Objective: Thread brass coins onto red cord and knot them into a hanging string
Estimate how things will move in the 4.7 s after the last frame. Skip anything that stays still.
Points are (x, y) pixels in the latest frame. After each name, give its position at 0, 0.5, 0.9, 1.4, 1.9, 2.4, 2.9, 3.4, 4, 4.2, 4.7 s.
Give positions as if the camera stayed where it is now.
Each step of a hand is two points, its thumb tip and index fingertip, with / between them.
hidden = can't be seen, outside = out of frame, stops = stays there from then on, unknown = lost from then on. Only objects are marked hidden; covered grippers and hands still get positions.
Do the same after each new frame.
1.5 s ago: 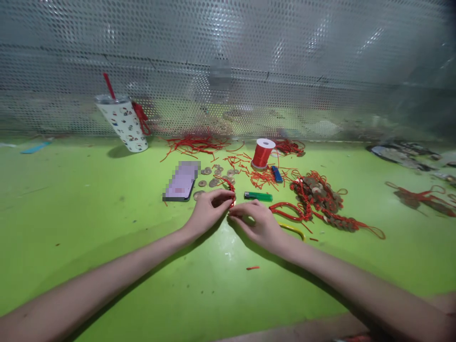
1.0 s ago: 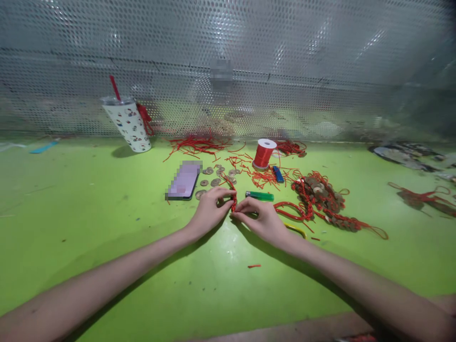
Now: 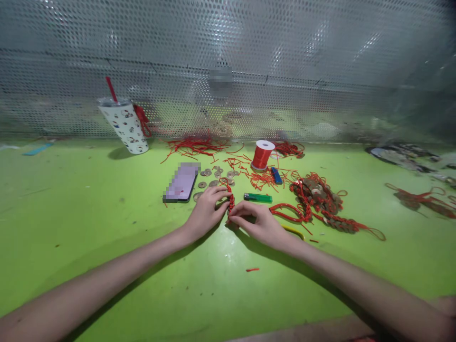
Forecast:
left hand: (228, 201)/(234, 196) (231, 220)/(235, 212) (230, 215)/(233, 212) (230, 239)/(237, 250) (228, 218)/(232, 219) (224, 216)/(229, 218) (224, 216)/(229, 219) (225, 215)/(231, 218) (227, 213)/(231, 214) stops
right hand: (231, 218)/(230, 220) (233, 214)/(231, 215) (233, 212)/(232, 213) (235, 212)/(231, 212) (238, 216)/(234, 216) (239, 216)/(232, 217) (240, 214)/(235, 216) stops

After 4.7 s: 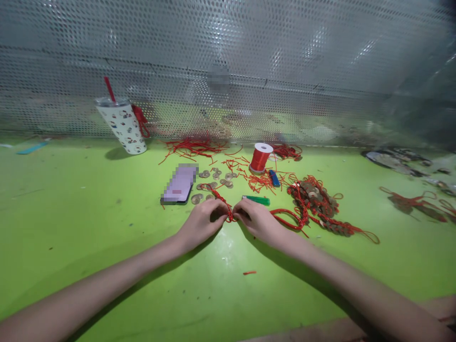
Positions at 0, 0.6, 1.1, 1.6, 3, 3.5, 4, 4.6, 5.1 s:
left hand: (224, 215)/(229, 216) (226, 216)/(230, 215) (227, 216)/(230, 214) (227, 216)/(229, 214) (225, 214)/(227, 215) (225, 215)/(226, 218) (222, 216)/(223, 221) (220, 219)/(222, 218) (220, 219)/(223, 225)

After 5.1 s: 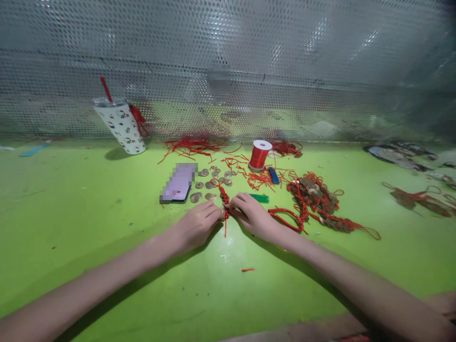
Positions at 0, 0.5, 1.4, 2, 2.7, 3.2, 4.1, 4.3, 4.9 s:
left hand: (219, 217)/(222, 222) (228, 225)/(227, 228) (223, 213)/(223, 213) (226, 212)/(226, 215) (221, 212)/(224, 215) stops

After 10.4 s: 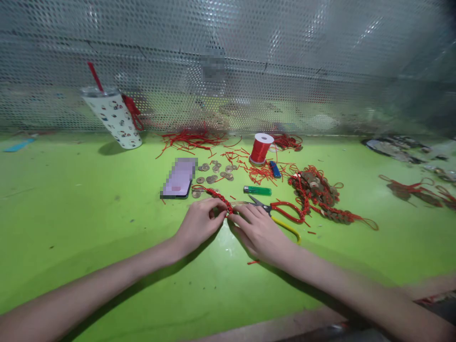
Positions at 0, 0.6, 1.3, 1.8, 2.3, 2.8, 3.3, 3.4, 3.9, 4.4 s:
left hand: (225, 212)/(229, 213) (227, 212)/(229, 213) (224, 211)/(229, 205) (224, 209)/(232, 204) (226, 211)/(229, 209) (229, 212)/(228, 211) (229, 210)/(229, 209) (228, 210)/(229, 209) (229, 211)/(233, 209) (229, 210)/(231, 205)
right hand: (234, 227)/(227, 219) (234, 230)/(227, 218) (234, 230)/(226, 217) (233, 230)/(226, 217) (236, 225)/(228, 214) (235, 216)/(229, 212) stops

